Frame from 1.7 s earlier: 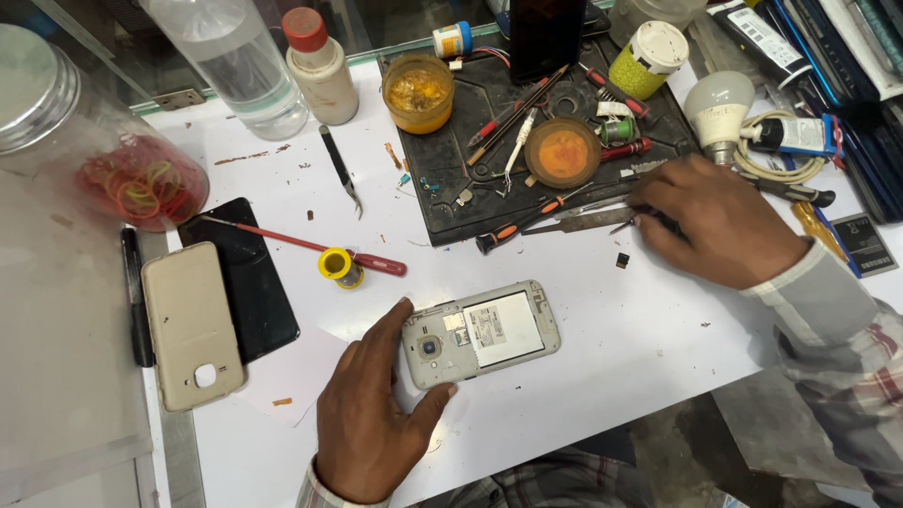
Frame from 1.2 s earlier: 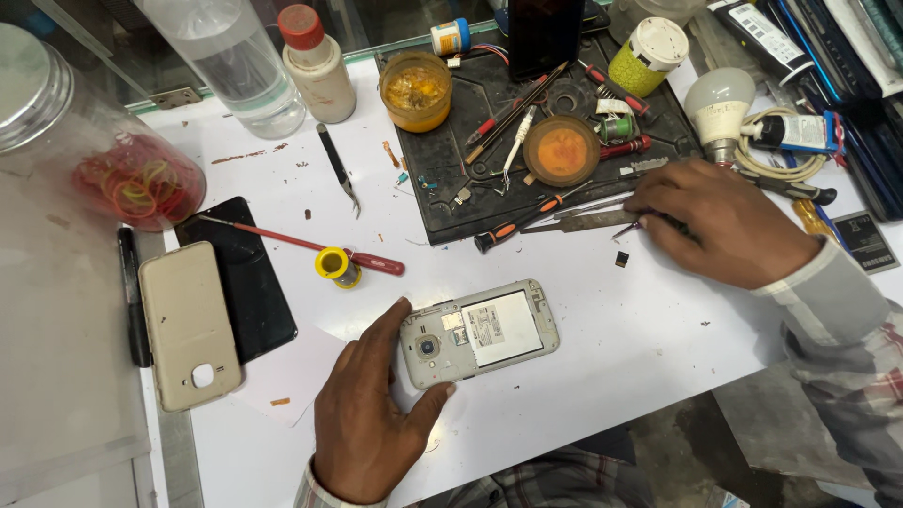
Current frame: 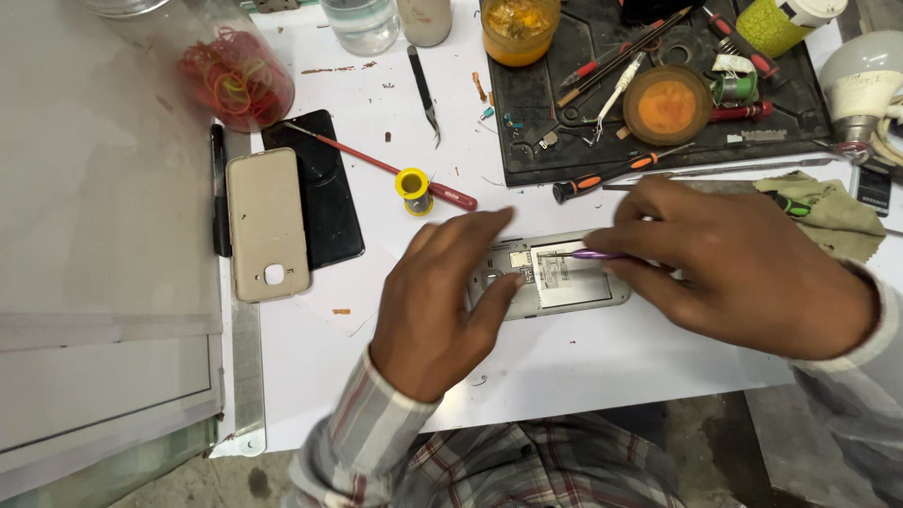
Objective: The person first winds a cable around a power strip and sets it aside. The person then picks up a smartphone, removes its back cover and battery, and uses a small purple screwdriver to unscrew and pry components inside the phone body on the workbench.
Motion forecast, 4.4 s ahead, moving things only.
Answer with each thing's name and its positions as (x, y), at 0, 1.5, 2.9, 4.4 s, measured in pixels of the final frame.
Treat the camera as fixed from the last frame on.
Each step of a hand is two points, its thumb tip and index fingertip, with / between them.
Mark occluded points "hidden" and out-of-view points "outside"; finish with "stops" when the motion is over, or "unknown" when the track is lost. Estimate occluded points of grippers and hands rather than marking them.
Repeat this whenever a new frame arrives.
small purple screwdriver: (598, 254) (553, 202) hidden hidden
left hand: (513, 284)/(504, 214) (501, 297)/(498, 214) (506, 235)/(532, 226) (539, 238)/(522, 164)
right hand: (615, 273)/(593, 245) (529, 221)/(541, 196) (497, 215)/(554, 191) (532, 236)/(528, 197)

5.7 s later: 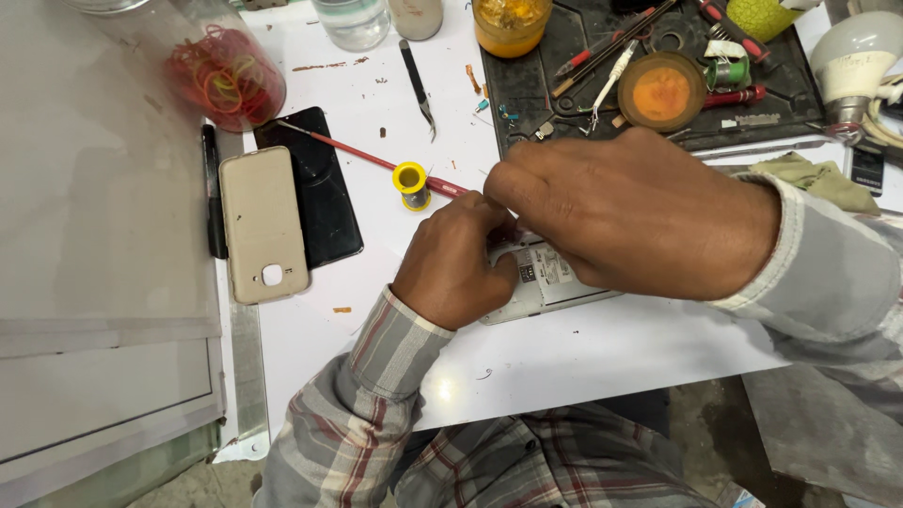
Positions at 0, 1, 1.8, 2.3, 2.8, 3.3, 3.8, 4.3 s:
small purple screwdriver: (511, 229) (521, 229) (697, 155) (710, 152) (719, 160) (704, 158) stops
left hand: (507, 259)/(511, 230) (506, 253)/(509, 233) (517, 226)/(508, 221) (560, 132)/(546, 133) (368, 119)/(350, 135) (470, 91)/(458, 86) (521, 76)/(513, 70) (553, 100)/(546, 98)
right hand: (551, 227)/(515, 195) (567, 229)/(516, 201) (713, 143)/(731, 149) (733, 143)/(749, 151) (738, 153)/(755, 153) (725, 150)/(739, 159) (719, 155)/(733, 164) (716, 157)/(730, 162)

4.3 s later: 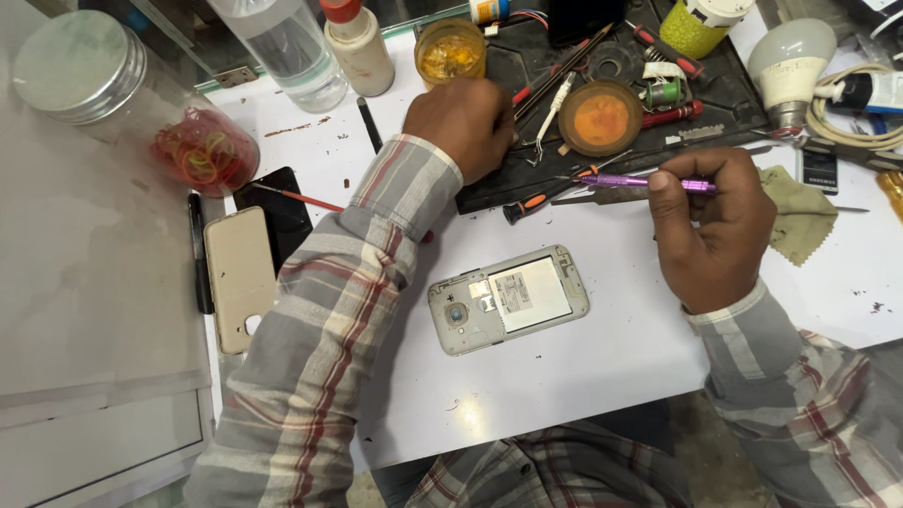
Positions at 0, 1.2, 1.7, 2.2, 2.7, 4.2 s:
small purple screwdriver: (643, 182) (586, 240) (525, 253) (538, 282) (531, 290) hidden
grey smartphone without back cover: (508, 299) (515, 299) (510, 297) (501, 290) (500, 288) (466, 277)
left hand: (506, 135)/(500, 133) (490, 357)/(457, 266) (492, 352)/(454, 256) (485, 343)/(446, 253) (485, 340)/(446, 249) (505, 323)/(506, 300)
right hand: (657, 176)/(673, 179) (575, 247)/(581, 225) (511, 268)/(518, 252) (514, 304)/(528, 277) (514, 313)/(518, 294) (550, 335)/(497, 301)

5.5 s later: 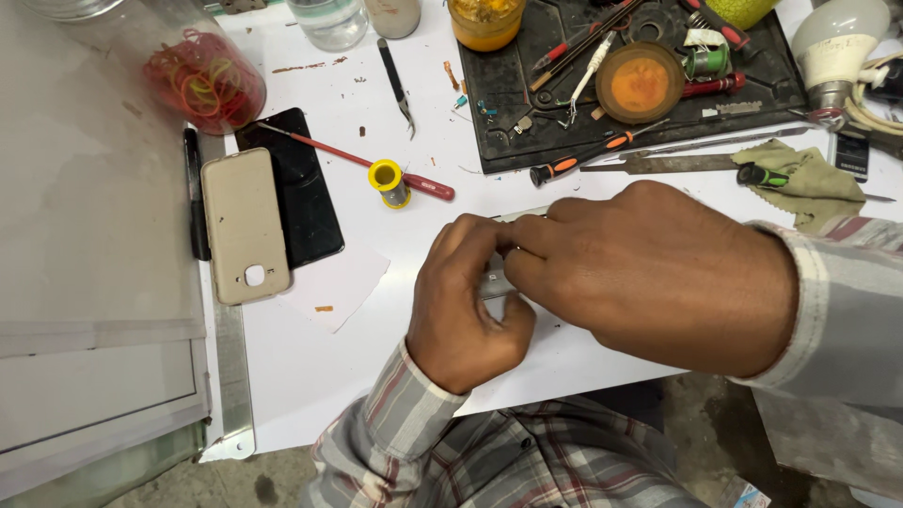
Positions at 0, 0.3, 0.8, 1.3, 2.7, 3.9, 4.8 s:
small purple screwdriver: hidden hidden hidden hidden (611, 224) (756, 139) (750, 142)
grey smartphone without back cover: (499, 262) (493, 238) (492, 233) (491, 236) (527, 248) stops
left hand: (508, 297)/(515, 247) (499, 299)/(509, 268) (503, 296)/(513, 277) (504, 294)/(511, 272) (526, 308)/(544, 296) (539, 108)/(536, 70) (539, 153)/(543, 143)
right hand: (594, 292)/(537, 268) (566, 293)/(521, 268) (583, 298)/(503, 280) (570, 292)/(511, 271) (654, 236)/(631, 216) (775, 128)/(809, 130) (771, 134)/(821, 109)

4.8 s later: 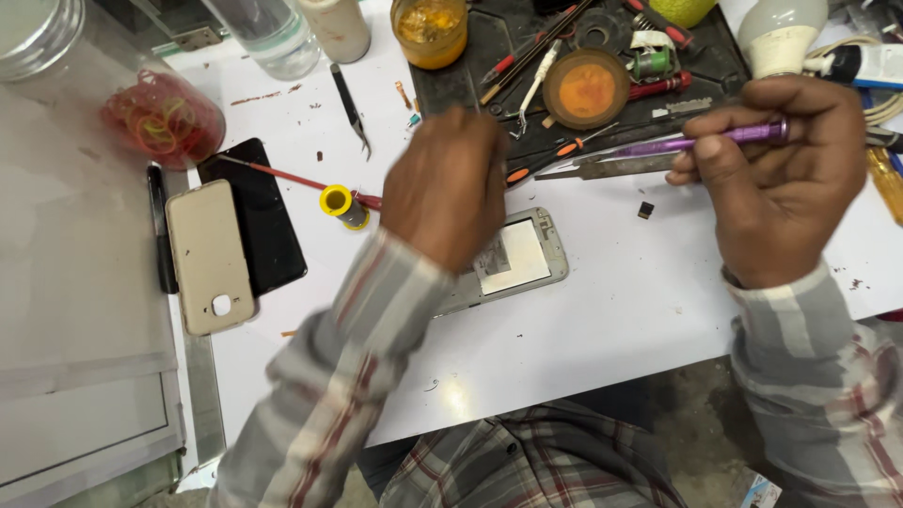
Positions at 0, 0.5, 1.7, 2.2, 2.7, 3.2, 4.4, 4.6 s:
small purple screwdriver: (691, 141) (625, 200) (583, 193) (571, 192) (565, 194) (557, 199) hidden hidden
left hand: (489, 166)/(491, 156) (501, 306)/(486, 239) (501, 306)/(486, 239) (501, 304)/(485, 241) (500, 303)/(486, 242) (546, 226)/(549, 180) (557, 217)/(563, 196) (562, 214)/(548, 194)
right hand: (709, 133)/(754, 104) (643, 195)/(668, 142) (587, 189)/(584, 158) (589, 180)/(632, 132) (613, 195)/(595, 170) (586, 181)/(575, 151) (603, 201)/(534, 181) (558, 236)/(555, 188)

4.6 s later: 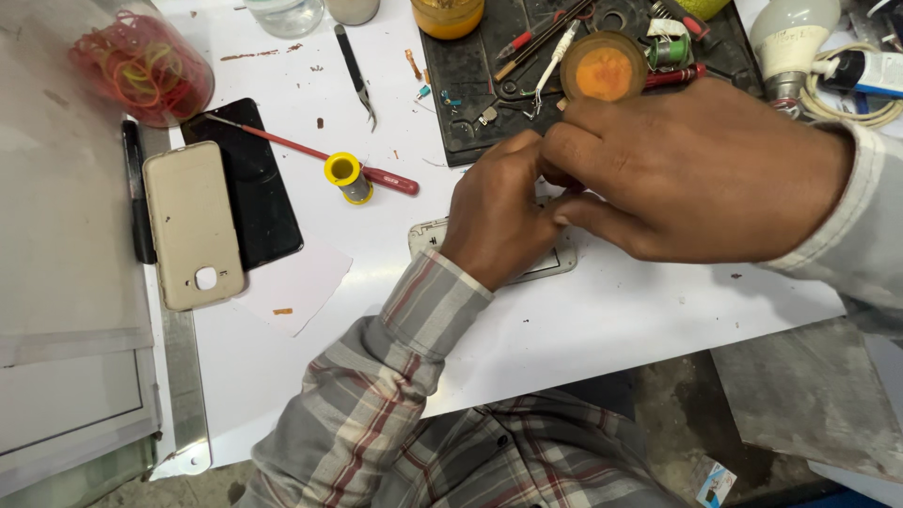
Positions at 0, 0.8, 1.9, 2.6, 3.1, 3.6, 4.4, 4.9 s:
small purple screwdriver: hidden (565, 192) (559, 195) (621, 153) (603, 92) (614, 79) (614, 72) (619, 72)
left hand: (573, 198)/(560, 177) (535, 206)/(541, 191) (541, 206)/(533, 195) (542, 209)/(542, 203) (544, 203)/(545, 199) (546, 205)/(537, 201) (514, 79)/(503, 78) (510, 63)/(508, 56)
right hand: (576, 219)/(576, 168) (598, 170)/(562, 154) (591, 179)/(576, 168) (644, 163)/(644, 138) (589, 93)/(609, 89) (597, 82)/(617, 84) (601, 76)/(619, 73) (615, 79)/(622, 71)

